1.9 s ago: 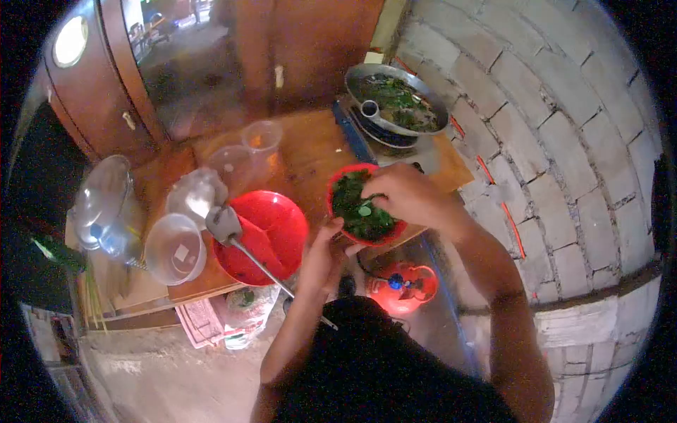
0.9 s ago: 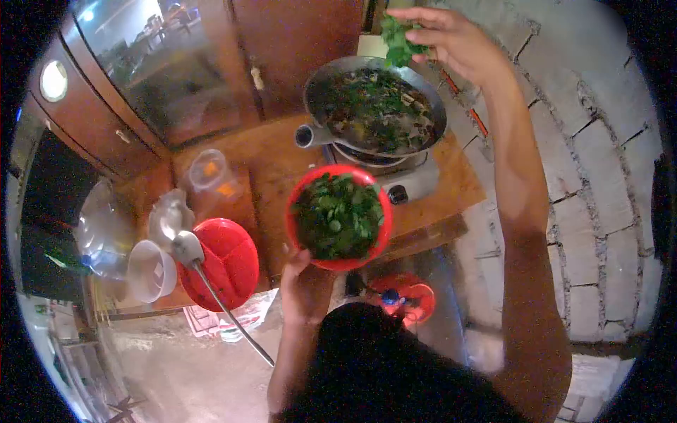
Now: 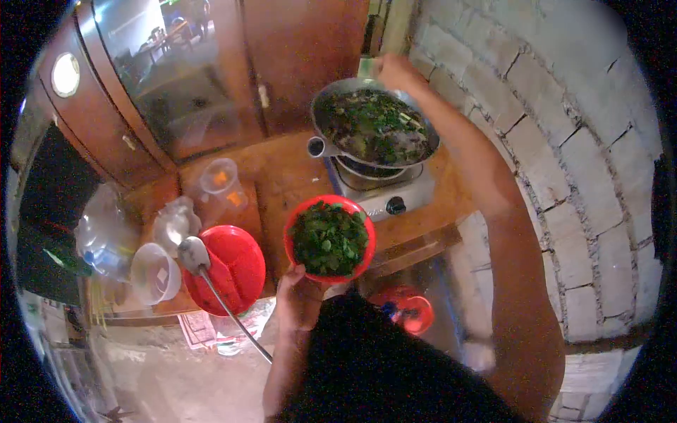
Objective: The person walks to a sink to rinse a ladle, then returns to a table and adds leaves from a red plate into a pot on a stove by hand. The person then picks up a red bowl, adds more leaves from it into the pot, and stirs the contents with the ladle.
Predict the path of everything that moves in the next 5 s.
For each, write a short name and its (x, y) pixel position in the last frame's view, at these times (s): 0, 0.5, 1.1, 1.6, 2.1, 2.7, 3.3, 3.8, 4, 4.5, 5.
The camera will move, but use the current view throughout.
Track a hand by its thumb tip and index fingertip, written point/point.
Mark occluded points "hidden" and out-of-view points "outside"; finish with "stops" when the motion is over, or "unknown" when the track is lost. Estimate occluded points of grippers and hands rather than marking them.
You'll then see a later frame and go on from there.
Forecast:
small red bowl: (329, 239) (320, 236) (318, 234) (315, 229) (317, 226) (334, 218) (350, 211) (346, 201) (343, 211) (347, 224) (347, 225)
handful of green leaves: hidden hidden hidden hidden hidden (347, 215) (362, 200) (434, 69) (404, 109) (402, 88) (389, 84)
left hand: (302, 267)/(312, 241) (293, 265)/(302, 242) (293, 260)/(304, 238) (290, 258)/(302, 237) (293, 254)/(305, 234) (306, 246)/(318, 231) (320, 237)/(334, 220) (319, 227)/(333, 214) (316, 240)/(327, 225) (322, 248)/(329, 229) (323, 250)/(333, 233)
right hand: (379, 78)/(376, 71) (377, 51)/(375, 49) (388, 102)/(382, 100) (383, 85)/(386, 81) (364, 137)/(355, 130) (357, 202)/(343, 198) (367, 193)/(356, 183) (441, 75)/(438, 65) (410, 106)/(409, 94) (397, 87)/(397, 77) (387, 86)/(382, 79)

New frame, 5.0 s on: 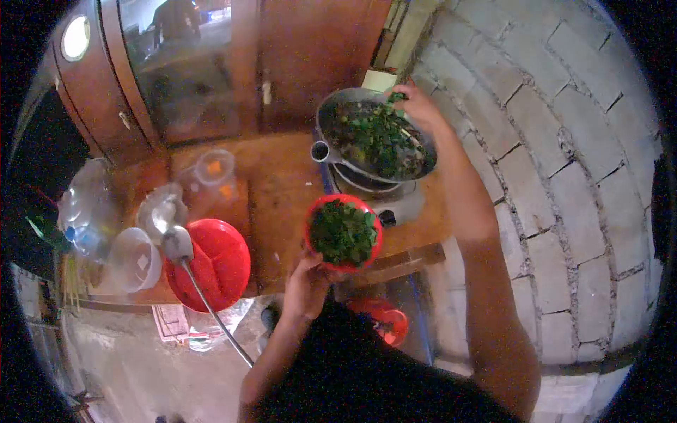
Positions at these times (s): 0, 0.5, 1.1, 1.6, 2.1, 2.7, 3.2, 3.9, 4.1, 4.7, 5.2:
small red bowl: (344, 233) (350, 229) (349, 230) (341, 237) (331, 238) (327, 225) (342, 213) (351, 214) (346, 218) (345, 226) (336, 221)
handful of green leaves: (397, 99) (395, 101) (424, 83) (401, 63) (435, 58) hidden hidden hidden hidden hidden hidden
handful of green leaves: hidden hidden hidden hidden hidden hidden (357, 195) (423, 119) (440, 94) hidden hidden
left hand: (318, 256)/(328, 239) (325, 253)/(330, 236) (326, 256)/(332, 240) (318, 263)/(324, 242) (304, 263)/(312, 247) (299, 248)/(310, 236) (313, 237)/(323, 227) (323, 239)/(332, 229) (317, 242)/(327, 230) (317, 248)/(324, 232) (304, 248)/(315, 238)
right hand: (394, 101)/(391, 93) (387, 105)/(387, 99) (421, 85)/(421, 79) (390, 65)/(391, 62) (418, 56)/(420, 53) (338, 211)/(333, 197) (362, 195)/(349, 181) (431, 110)/(426, 96) (424, 96)/(430, 92) (428, 97)/(427, 92) (397, 125)/(386, 109)

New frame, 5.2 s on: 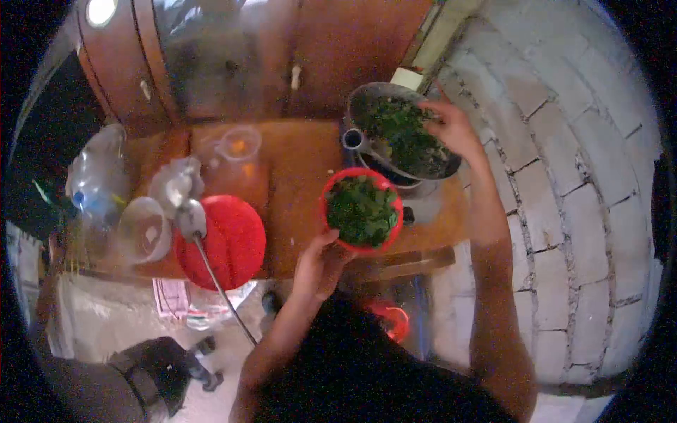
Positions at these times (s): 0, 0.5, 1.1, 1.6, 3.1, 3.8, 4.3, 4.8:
small red bowl: (362, 210) (365, 211) (387, 196) (379, 197) (365, 217) (377, 220) (372, 221) (376, 211)
handful of green leaves: hidden hidden (411, 170) (446, 81) (430, 98) (473, 90) (488, 74) hidden
left hand: (327, 234)/(338, 225) (338, 232)/(346, 220) (358, 212)/(368, 205) (351, 220)/(359, 212) (340, 238)/(346, 221) (351, 242)/(355, 221) (345, 242)/(348, 225) (347, 231)/(355, 218)
right hand: (429, 123)/(420, 106) (372, 233)/(349, 201) (412, 175)/(411, 159) (436, 90)/(442, 84) (431, 97)/(429, 89) (464, 98)/(471, 90) (468, 79)/(472, 71) (406, 201)/(391, 177)

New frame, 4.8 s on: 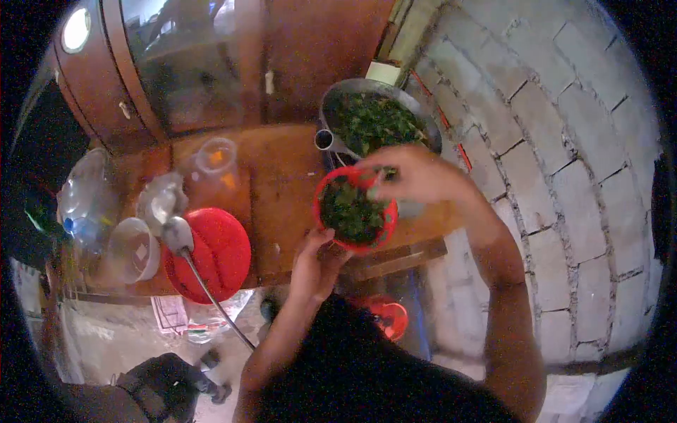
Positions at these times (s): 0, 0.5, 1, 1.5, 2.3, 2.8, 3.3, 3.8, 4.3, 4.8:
small red bowl: (354, 209) (365, 202) (374, 192) (369, 196) (341, 220) (337, 220) (338, 222) (342, 221) (336, 209) (345, 213)
handful of green leaves: hidden (360, 215) (394, 168) (481, 38) (407, 80) (398, 64) (452, 80) hidden hidden hidden
left hand: (326, 233)/(334, 219) (335, 221)/(347, 213) (347, 210)/(356, 195) (339, 220)/(347, 208) (316, 248)/(321, 228) (312, 248)/(316, 228) (304, 244)/(315, 236) (312, 242)/(323, 234) (306, 238)/(318, 223) (317, 235)/(328, 221)
right hand: (382, 197)/(364, 174) (368, 218)/(350, 204) (398, 174)/(386, 161) (470, 42)/(469, 33) (406, 75)/(408, 67) (396, 67)/(397, 61) (438, 83)/(442, 72) (419, 85)/(421, 77) (384, 161)/(373, 157) (354, 210)/(337, 202)

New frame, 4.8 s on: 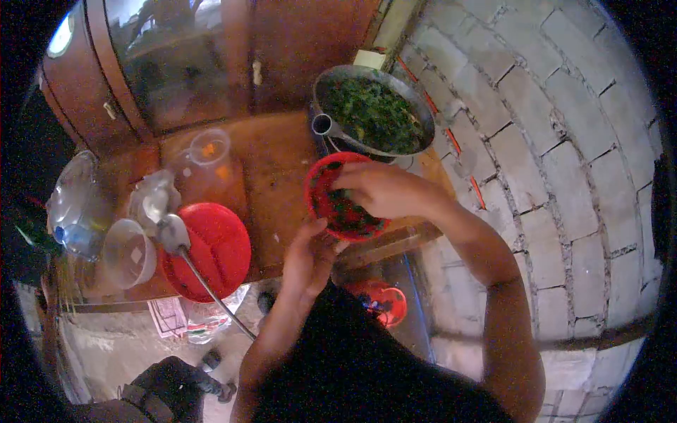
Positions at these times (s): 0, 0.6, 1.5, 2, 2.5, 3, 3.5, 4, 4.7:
small red bowl: (348, 197) (347, 196) (354, 191) (352, 196) (363, 178) (394, 174) (394, 176) (389, 193) (392, 203)
handful of green leaves: hidden (351, 217) (431, 56) hidden hidden hidden hidden hidden hidden
left hand: (322, 220)/(330, 206) (322, 220)/(331, 205) (330, 216)/(335, 198) (320, 224)/(328, 213) (333, 198)/(343, 185) (364, 188)/(364, 170) (361, 188)/(369, 179) (357, 207)/(363, 198) (349, 196)/(360, 186)
right hand: (356, 193)/(338, 186) (355, 228)/(335, 217) (434, 56)/(435, 50) (390, 94)/(389, 90) (392, 143)/(396, 128) (409, 161)/(407, 130) (430, 91)/(427, 84) (411, 80)/(417, 75) (400, 185)/(378, 152)

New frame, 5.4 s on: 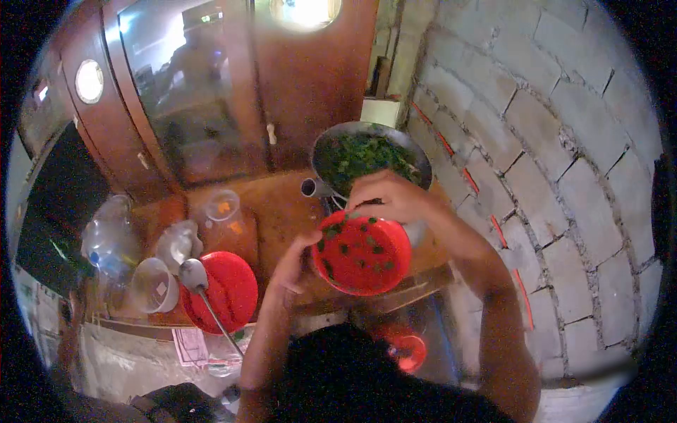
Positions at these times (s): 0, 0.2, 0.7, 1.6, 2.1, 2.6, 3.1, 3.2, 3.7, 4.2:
small red bowl: (362, 251) (356, 244) (353, 254) (332, 230) (337, 238) (343, 241) (343, 229) (341, 230) (339, 233) (337, 246)
small pinch of green leaves: hidden hidden hidden hidden hidden (339, 213) (383, 124) (411, 93) hidden hidden
left hand: (315, 234)/(331, 230) (308, 227)/(321, 230) (308, 236)/(326, 237) (300, 254)/(306, 229) (295, 248)/(313, 234) (297, 243)/(316, 238) (295, 232)/(311, 226) (294, 233)/(307, 224) (296, 237)/(309, 226) (290, 228)/(311, 220)
right hand: (360, 218)/(351, 208) (368, 182)/(363, 180) (391, 136)/(388, 127) (363, 213)/(366, 209) (349, 220)/(337, 185) (351, 217)/(332, 207) (391, 124)/(387, 117) (415, 94)/(414, 86) (394, 150)/(387, 136) (338, 225)/(311, 210)

